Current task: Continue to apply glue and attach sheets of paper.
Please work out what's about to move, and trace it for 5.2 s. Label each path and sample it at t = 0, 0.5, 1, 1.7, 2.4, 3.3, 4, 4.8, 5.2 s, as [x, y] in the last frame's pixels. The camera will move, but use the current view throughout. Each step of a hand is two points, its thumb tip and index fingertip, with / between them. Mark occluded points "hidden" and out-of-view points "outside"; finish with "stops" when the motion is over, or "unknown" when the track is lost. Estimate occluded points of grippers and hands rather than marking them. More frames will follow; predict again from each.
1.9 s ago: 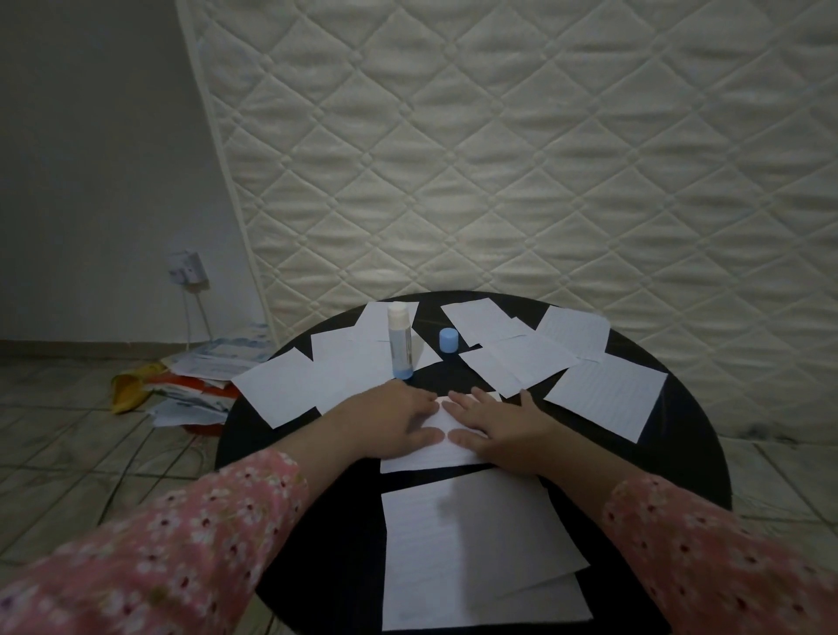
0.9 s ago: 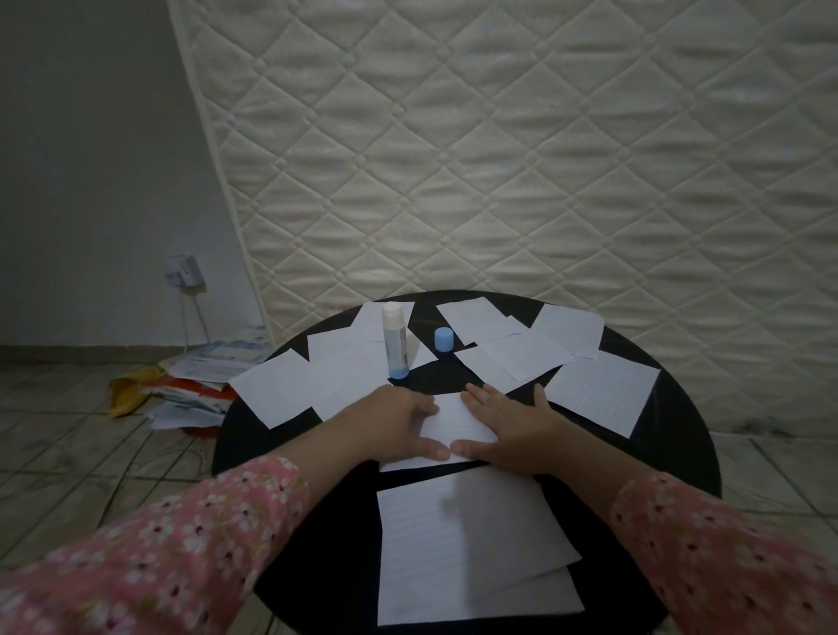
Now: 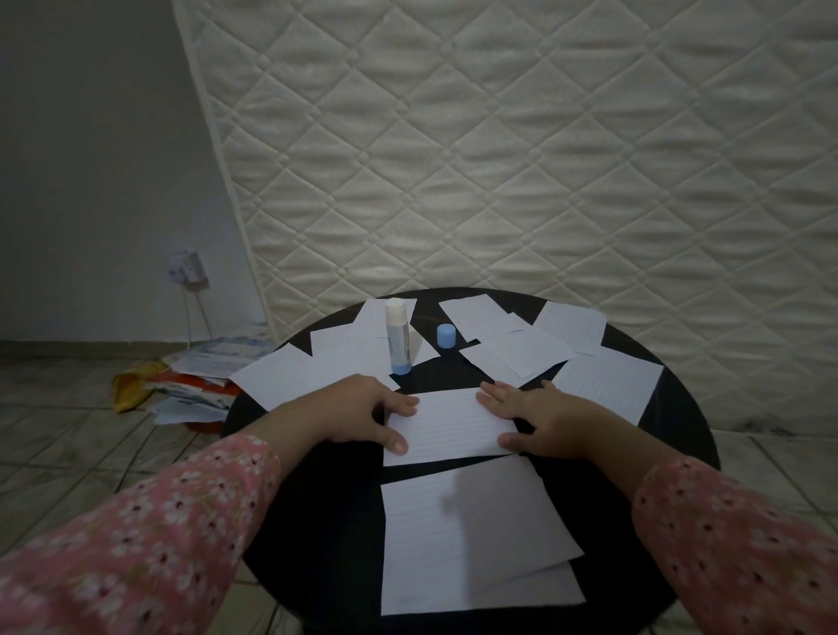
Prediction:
glue stick with blue base: [398, 338] [398, 338] [399, 336] [403, 340] [411, 345] [415, 349] [426, 348] stops
white lined paper sheet: [448, 426] [442, 425] [445, 421] [474, 458] [511, 518] stops
white lined paper sheet: [275, 376] [275, 376] [275, 376] [275, 376] [275, 376] [271, 364] [277, 360] [284, 361] [295, 359]
white paper sheet: [351, 361] [351, 361] [351, 361] [351, 361] [351, 361] [351, 361] [333, 369] [339, 353] [347, 373]
left hand: [405, 448]/[419, 407] [396, 447]/[407, 409] [411, 340]/[386, 325] [415, 351]/[399, 336] [407, 354]/[396, 334] [348, 379]/[322, 367] [341, 379]/[326, 366] [378, 380]/[365, 366] [340, 374]/[309, 373]
right hand: [497, 437]/[475, 389] [490, 424]/[483, 385] [476, 417]/[483, 382] [513, 416]/[504, 408] [443, 365]/[449, 347] [401, 358]/[415, 349] [410, 353]/[426, 343] stops

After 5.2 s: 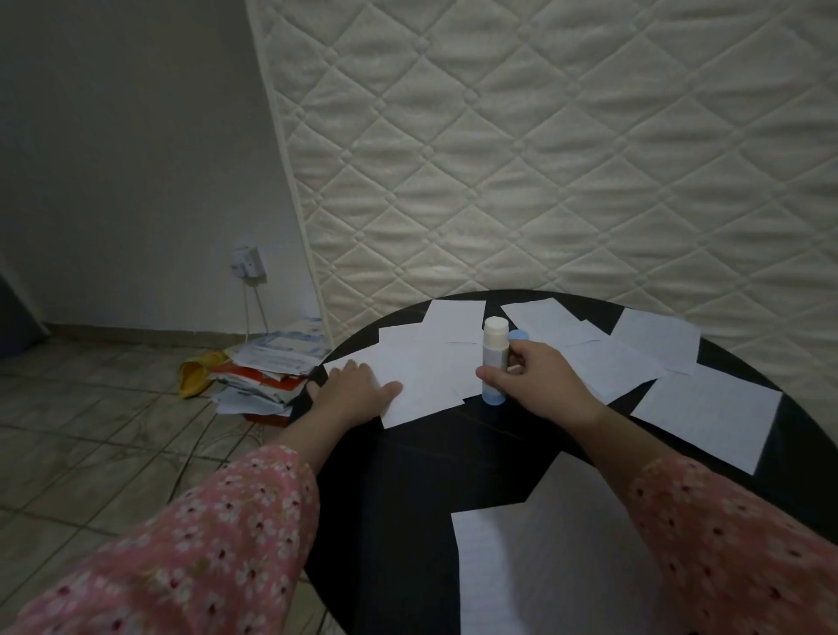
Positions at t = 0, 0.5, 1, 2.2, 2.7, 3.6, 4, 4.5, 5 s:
glue stick with blue base: [495, 361] [495, 362] [565, 345] [495, 352] [470, 347] [503, 371] [544, 396] [540, 403] [520, 398]
white lined paper sheet: [360, 365] [381, 362] [489, 406] [497, 424] [501, 429] [494, 425] [513, 437] [514, 439] [506, 431]
left hand: [401, 380]/[367, 376] [389, 374]/[374, 354] [492, 413]/[499, 381] [481, 370]/[489, 384] [473, 378]/[460, 370] [515, 354]/[508, 345] [557, 385]/[550, 374] [555, 390]/[551, 372] [536, 389]/[528, 379]
right hand: [478, 369]/[492, 353] [477, 369]/[493, 355] [545, 350]/[562, 341] [545, 403]/[537, 382] [553, 442]/[535, 407] [555, 434]/[534, 399] [554, 439]/[533, 397] [556, 437]/[539, 406] [554, 437]/[538, 405]

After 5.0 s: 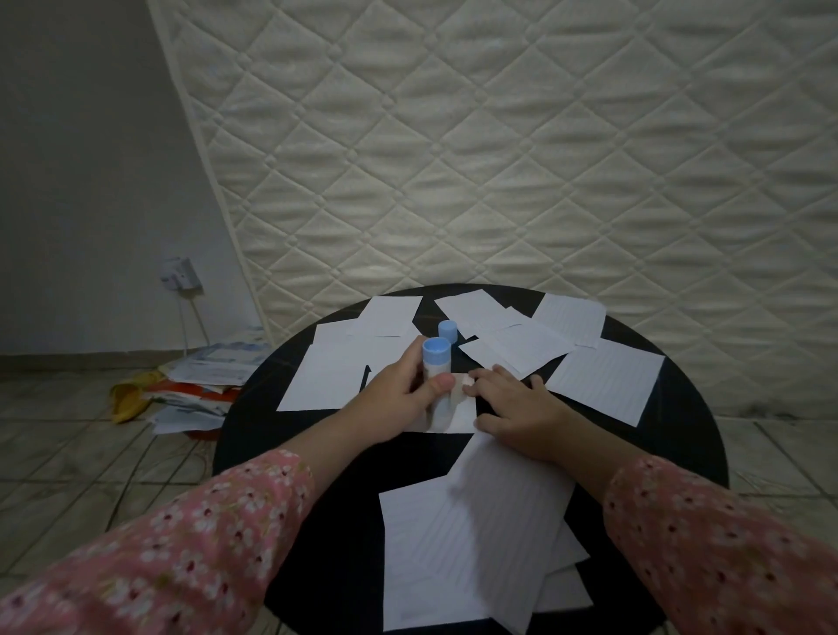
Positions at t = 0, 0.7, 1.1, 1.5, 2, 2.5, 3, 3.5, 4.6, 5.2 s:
glue stick with blue base: [439, 381] [363, 380] [318, 347] [418, 338] [447, 343] [434, 350] [413, 359] [384, 372] [370, 347] [385, 352]
white lined paper sheet: [429, 414] [417, 403] [417, 402] [424, 413] [434, 418] [426, 416] [423, 418] [421, 421] [422, 430] [427, 417]
left hand: [451, 371]/[445, 363] [376, 370]/[374, 343] [305, 315]/[297, 318] [438, 349]/[408, 320] [464, 354]/[442, 323] [452, 367]/[434, 314] [427, 376]/[417, 328] [400, 389]/[391, 341] [391, 355]/[373, 320] [412, 361]/[392, 322]
right hand: [477, 415]/[464, 388] [477, 412]/[461, 385] [476, 412]/[462, 384] [462, 413]/[457, 389] [461, 419]/[459, 387] [461, 419]/[457, 388] [466, 421]/[454, 387] [469, 420]/[453, 387] [467, 403]/[450, 382] [471, 420]/[457, 401]

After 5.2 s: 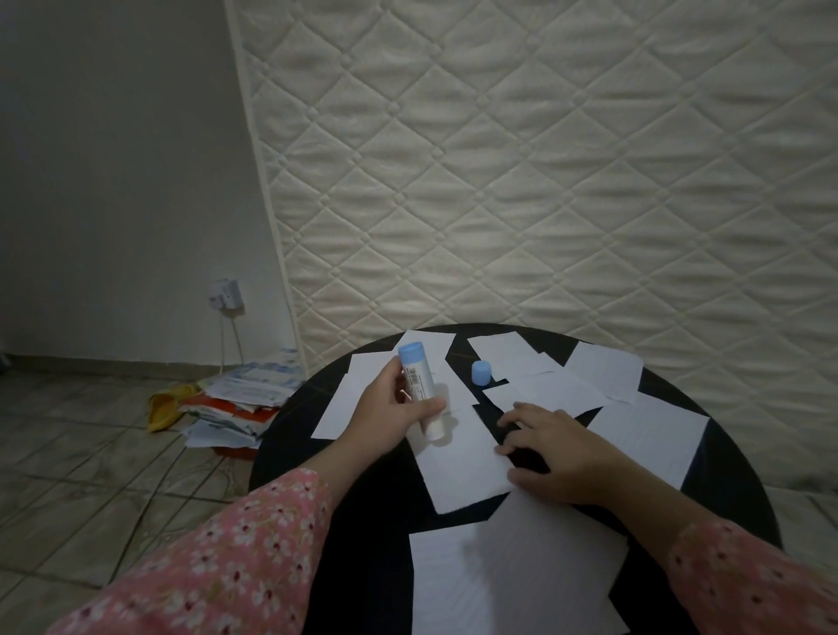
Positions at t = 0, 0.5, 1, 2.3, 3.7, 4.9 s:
glue stick with blue base: [423, 390] [463, 426] [472, 434] [429, 386] [465, 389] [385, 376]
white lined paper sheet: [458, 458] [453, 469] [464, 485] [453, 467] stops
left hand: [449, 402]/[431, 361] [483, 449]/[469, 408] [488, 464]/[482, 425] [454, 392]/[435, 373] [480, 400]/[464, 357] [384, 369]/[402, 359]
right hand: [503, 466]/[490, 445] [492, 462]/[483, 433] [488, 479]/[483, 439] [482, 489]/[486, 458] [491, 465]/[492, 428] [489, 466]/[487, 428]

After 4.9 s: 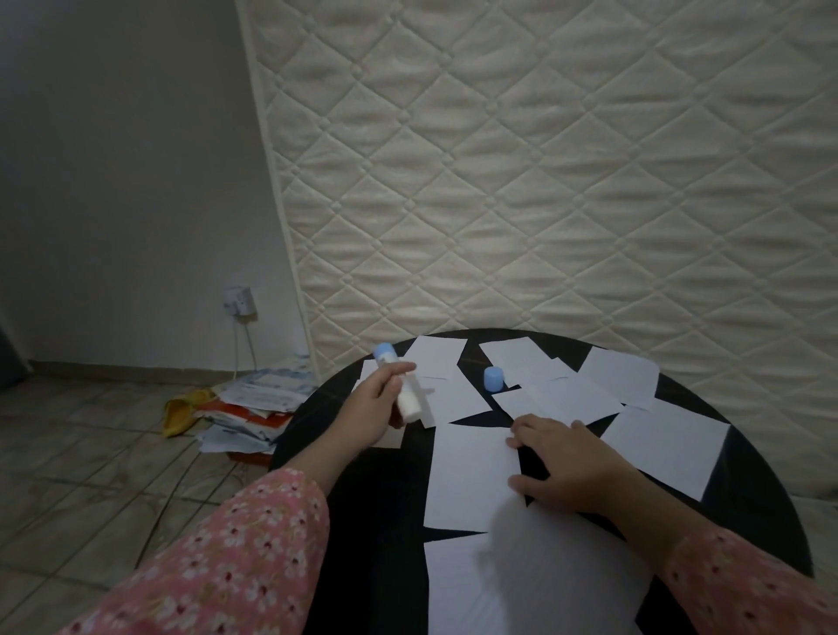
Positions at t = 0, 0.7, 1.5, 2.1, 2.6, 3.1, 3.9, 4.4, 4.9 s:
glue stick with blue base: [398, 382] [403, 396] [410, 396] stops
white lined paper sheet: [473, 477] [476, 473] [497, 474] [525, 480] [523, 470] [523, 474] [507, 493] [507, 493] hidden
white lined paper sheet: [668, 445] [668, 445] [668, 445] [661, 442] [659, 453] [604, 412] [525, 382] [496, 452] [487, 465]
left hand: [397, 376]/[414, 365] [413, 381]/[401, 391] [397, 366]/[376, 341] [477, 468]/[510, 441] [504, 470]/[491, 436] [508, 470]/[481, 453] [478, 399]/[476, 408] [440, 435]/[434, 437] [438, 454]/[432, 448]
right hand: [504, 473]/[501, 435] [503, 462]/[496, 418] [529, 452]/[506, 427] [653, 464]/[626, 431] [629, 474]/[619, 423] [601, 422]/[601, 386] [556, 386]/[552, 390] [538, 431]/[565, 443] [526, 440]/[534, 430]

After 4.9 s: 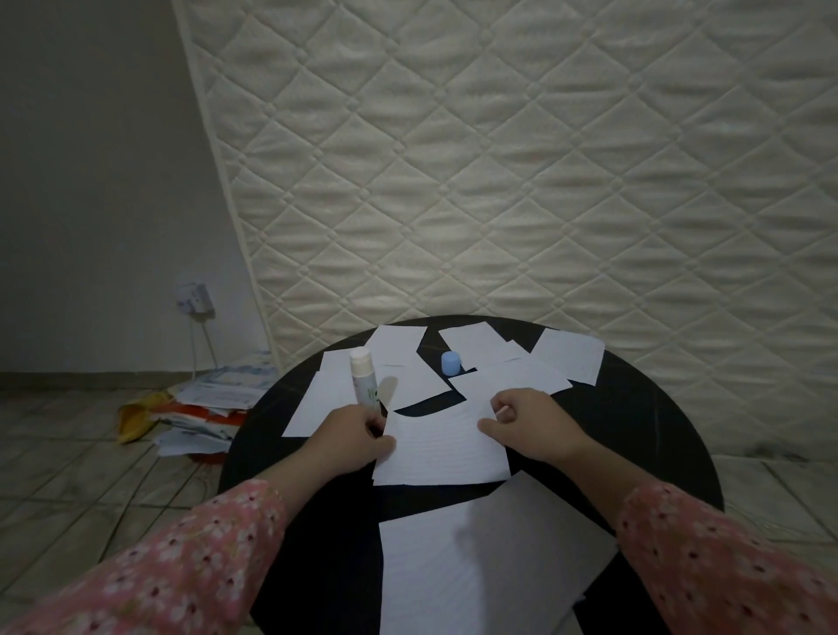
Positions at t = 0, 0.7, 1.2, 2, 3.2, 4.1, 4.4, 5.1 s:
white lined paper sheet: [441, 445] [431, 457] [431, 460] [432, 465] [434, 461] [435, 453] [448, 399] [499, 523]
left hand: [395, 438]/[390, 433] [387, 449]/[371, 440] [439, 460]/[431, 433] [444, 484]/[432, 441] [397, 479]/[402, 447] [382, 388]/[366, 377] [380, 390]/[364, 379] [390, 400]/[371, 387]
right hand: [479, 419]/[487, 410] [469, 436]/[473, 402] [441, 459]/[434, 427] [449, 473]/[439, 431] [478, 461]/[455, 432] [462, 451]/[473, 416] [474, 403]/[480, 371] [525, 511]/[502, 423]

